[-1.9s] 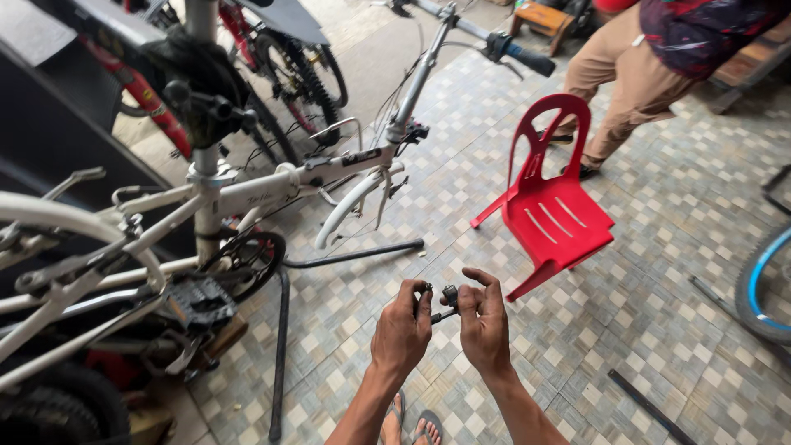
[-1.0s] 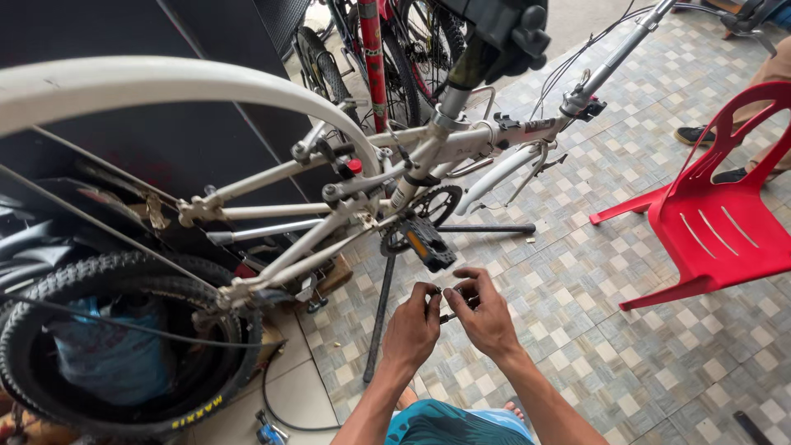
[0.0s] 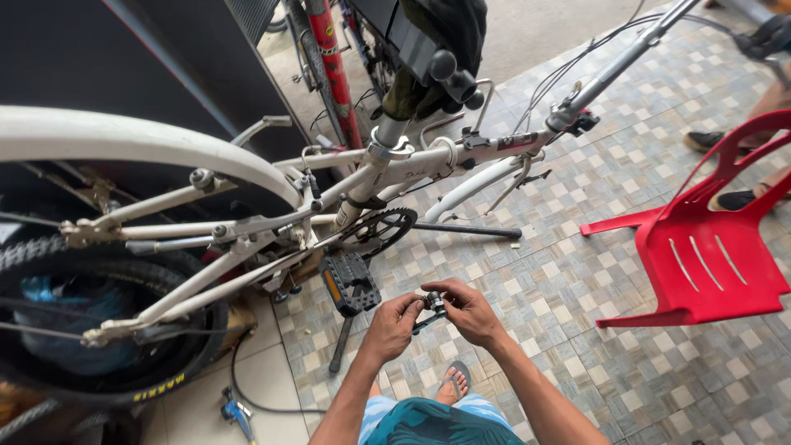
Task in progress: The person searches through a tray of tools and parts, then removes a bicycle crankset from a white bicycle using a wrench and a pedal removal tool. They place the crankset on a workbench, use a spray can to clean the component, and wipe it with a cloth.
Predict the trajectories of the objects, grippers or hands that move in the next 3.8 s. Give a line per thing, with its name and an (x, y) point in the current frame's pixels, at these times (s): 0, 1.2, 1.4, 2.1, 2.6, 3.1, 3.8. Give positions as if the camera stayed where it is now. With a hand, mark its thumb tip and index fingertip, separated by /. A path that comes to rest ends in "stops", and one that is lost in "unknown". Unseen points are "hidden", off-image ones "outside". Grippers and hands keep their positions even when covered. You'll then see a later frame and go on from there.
black crank puller tool with handle: (430, 311) (319, 279) (318, 278) (295, 339) (311, 336) (318, 331) (316, 329)
black crankset with pedal: (374, 240) (363, 225) (356, 224) (359, 245) (365, 247) (362, 246) (376, 244)
left hand: (420, 301)/(425, 304) (355, 284)/(345, 282) (348, 280)/(345, 282) (318, 334)/(312, 344) (332, 332)/(327, 340) (337, 329)/(332, 336) (335, 336)/(326, 341)
right hand: (441, 303)/(426, 289) (385, 251)/(386, 246) (384, 252)/(384, 244) (382, 256)/(384, 254) (382, 257)/(384, 261) (381, 256)/(388, 259) (394, 269)/(394, 264)

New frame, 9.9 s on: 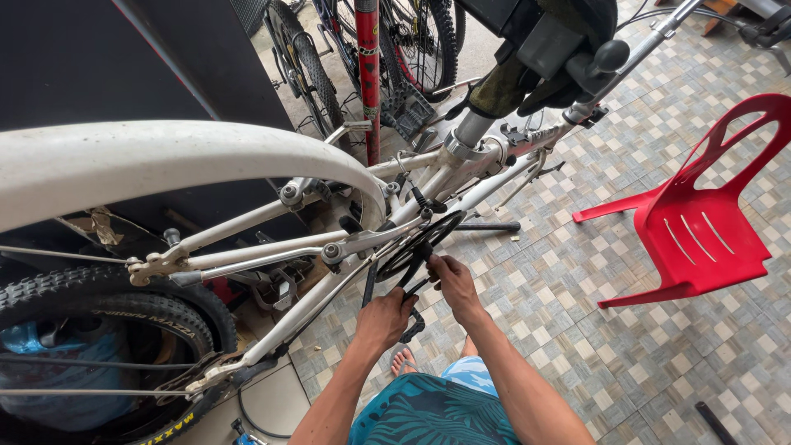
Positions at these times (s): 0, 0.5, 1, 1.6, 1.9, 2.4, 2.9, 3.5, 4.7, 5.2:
left hand: (414, 297)/(399, 306) (407, 302)/(395, 303) (400, 309)/(389, 303) stops

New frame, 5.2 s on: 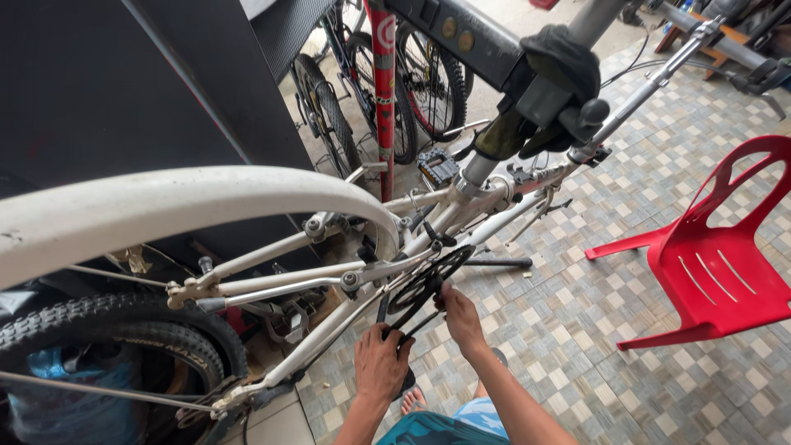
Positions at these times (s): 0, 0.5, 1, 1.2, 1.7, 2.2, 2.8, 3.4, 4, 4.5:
left hand: (410, 342)/(401, 336) (409, 339)/(401, 334) (406, 336)/(399, 331) (404, 343)/(397, 337) (440, 427)/(427, 398) outside outside unknown
right hand: (445, 285)/(437, 299) (439, 285)/(444, 296) (442, 280)/(437, 292) (451, 299)/(445, 301) outside outside outside unknown

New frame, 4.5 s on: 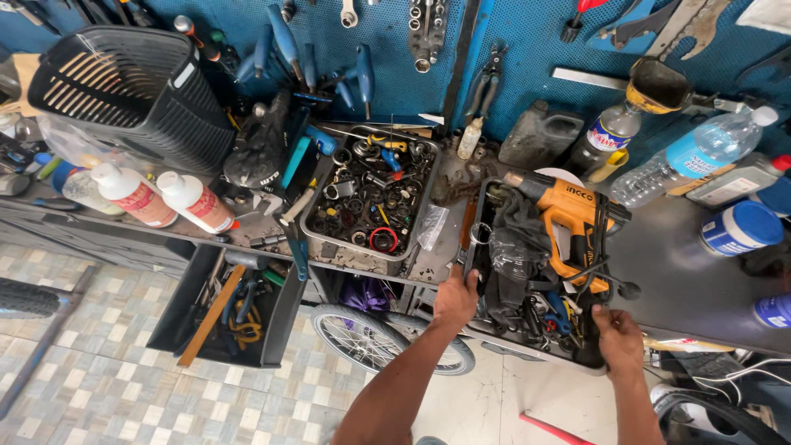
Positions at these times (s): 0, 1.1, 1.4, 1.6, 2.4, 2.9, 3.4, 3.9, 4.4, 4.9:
metal tray of tools with orange heat gun: (541, 266) (395, 216) (395, 211) (387, 213) (376, 198) (376, 198) hidden hidden hidden hidden
adjustable wrench with brown handle: (465, 237) (465, 237) (465, 237) (478, 247) (485, 246) (375, 323) outside outside hidden hidden
left hand: (474, 271)/(459, 273) (318, 213)/(312, 221) (323, 199)/(317, 206) (319, 205)/(307, 204) (361, 288)/(358, 281) (303, 404)/(299, 382) outside outside unknown
right hand: (596, 308)/(599, 315) (447, 253)/(448, 263) (444, 243)/(446, 254) (466, 264)/(480, 262) (482, 231)/(487, 246) (370, 294)/(361, 310) outside outside unknown

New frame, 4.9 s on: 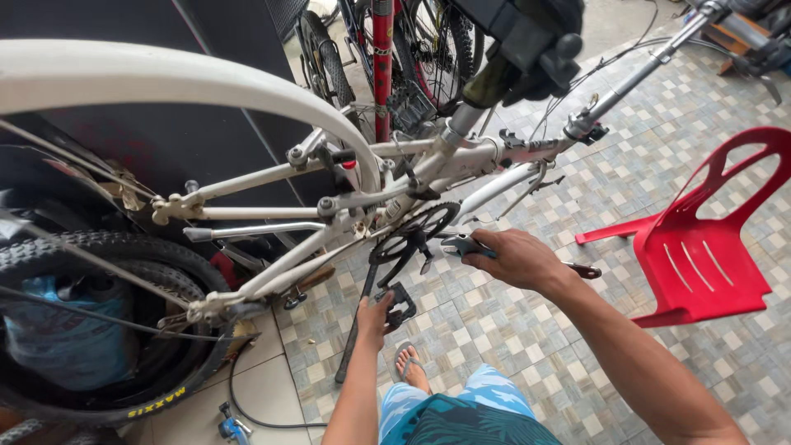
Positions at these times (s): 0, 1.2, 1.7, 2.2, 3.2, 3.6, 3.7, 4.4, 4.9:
black crankset with pedal: (413, 236) (413, 245) (418, 246) (422, 245) (425, 244) (429, 248) (429, 248) (413, 257) (414, 261)
adjustable wrench with brown handle: (513, 257) (448, 244) (447, 248) (448, 250) (443, 252) (468, 249) (470, 249) (474, 238) (470, 244)
left hand: (391, 296)/(376, 295) (406, 280)/(371, 263) (416, 280)/(377, 263) (418, 282)/(375, 263) (424, 282)/(380, 264) (409, 301)/(356, 285) (401, 307)/(348, 291) (390, 312)/(340, 304) (386, 305)/(346, 308)
right hand: (467, 262)/(479, 252) (451, 245)/(447, 244) (453, 249)/(457, 248) (455, 247)/(457, 247) (447, 251)/(436, 246) (480, 248)/(507, 242) (481, 251)/(511, 243) (483, 254)/(499, 242) (480, 260)/(495, 251)

